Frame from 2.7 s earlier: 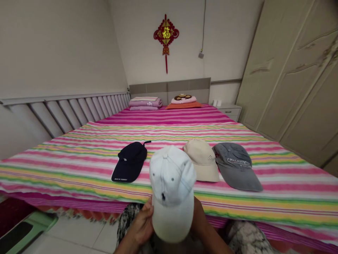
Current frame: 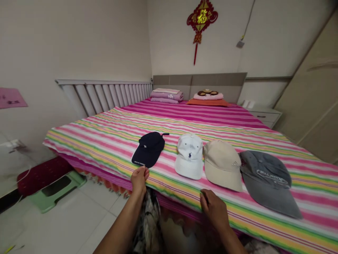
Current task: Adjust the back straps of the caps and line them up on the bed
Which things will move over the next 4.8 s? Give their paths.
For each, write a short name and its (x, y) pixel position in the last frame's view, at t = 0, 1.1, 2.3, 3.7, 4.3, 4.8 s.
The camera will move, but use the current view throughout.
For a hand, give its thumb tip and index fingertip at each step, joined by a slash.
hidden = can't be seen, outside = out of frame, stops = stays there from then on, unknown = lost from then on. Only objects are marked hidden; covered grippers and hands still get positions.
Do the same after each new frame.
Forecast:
navy baseball cap: (149, 149) (158, 139) (208, 226) (205, 250) (198, 244) (197, 245)
left hand: (145, 166)/(144, 167) (151, 171)/(151, 167) (175, 177)/(181, 185) (202, 216)/(203, 209) (204, 221)/(203, 208) (201, 220)/(205, 204)
right hand: (202, 194)/(201, 192) (201, 191)/(197, 191) (263, 231)/(240, 211) (225, 212)/(220, 219) (209, 207)/(213, 218) (204, 205)/(210, 217)

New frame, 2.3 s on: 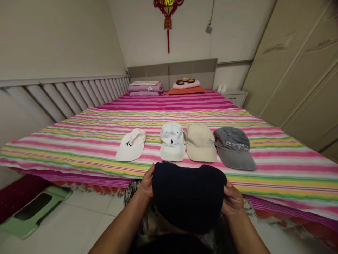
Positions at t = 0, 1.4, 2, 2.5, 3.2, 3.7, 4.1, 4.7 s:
navy baseball cap: (189, 195) (186, 213) (181, 211) (180, 212) (178, 208) (178, 209) (179, 211) (179, 212)
left hand: (157, 163)/(164, 169) (180, 188)/(182, 182) (183, 192)/(183, 182) (182, 191)/(183, 178) (173, 174)/(176, 173) (175, 177)/(177, 173) (176, 179)/(176, 173) (177, 182)/(178, 177)
right hand: (223, 185)/(210, 176) (197, 179)/(195, 186) (185, 179)/(190, 187) (181, 179)/(188, 187) (183, 180)/(185, 193) (183, 180)/(185, 192) (181, 178)/(185, 192) (179, 181)/(185, 189)

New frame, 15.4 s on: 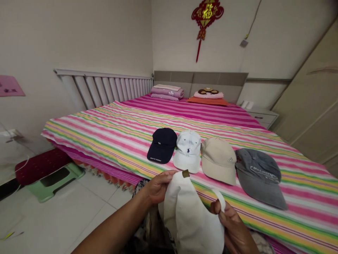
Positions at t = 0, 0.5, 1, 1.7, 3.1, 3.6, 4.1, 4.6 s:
cream cap with black letter logo: (191, 217) (188, 226) (189, 237) (193, 233) stops
left hand: (174, 179)/(182, 178) (183, 184)/(181, 183) (190, 193)/(184, 194) (194, 197)/(194, 189) (187, 187)/(187, 181) (188, 190)/(188, 183) (187, 193)/(188, 185) (188, 193)/(190, 185)
right hand: (220, 212)/(216, 211) (225, 212)/(220, 213) (211, 200)/(207, 205) (204, 191)/(200, 201) (202, 193)/(204, 208) (199, 196)/(200, 208) (197, 197)/(195, 204) (198, 195)/(199, 203)

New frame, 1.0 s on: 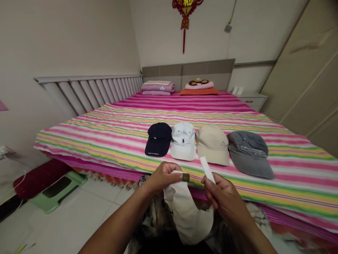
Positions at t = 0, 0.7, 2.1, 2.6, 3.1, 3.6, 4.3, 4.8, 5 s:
cream cap with black letter logo: (187, 212) (191, 209) (190, 211) (190, 211) (189, 211) (190, 210) (191, 211) (192, 210) (196, 211)
left hand: (185, 176)/(181, 178) (189, 180)/(189, 173) (182, 171)/(182, 167) (182, 174)/(183, 169) (182, 176)/(183, 170) (183, 176)/(185, 170) (186, 177)/(187, 172) (182, 175)/(184, 170) (183, 180)/(187, 174)
right hand: (204, 179)/(202, 184) (197, 173)/(195, 182) (195, 175)/(199, 187) (193, 178)/(196, 187) (191, 178)/(191, 186) (192, 176)/(194, 184) stops

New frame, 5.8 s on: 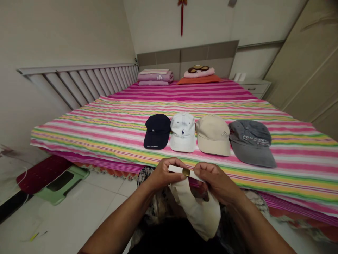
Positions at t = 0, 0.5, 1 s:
left hand: (186, 177)/(185, 169) (185, 177)/(184, 168) (179, 166)/(186, 170)

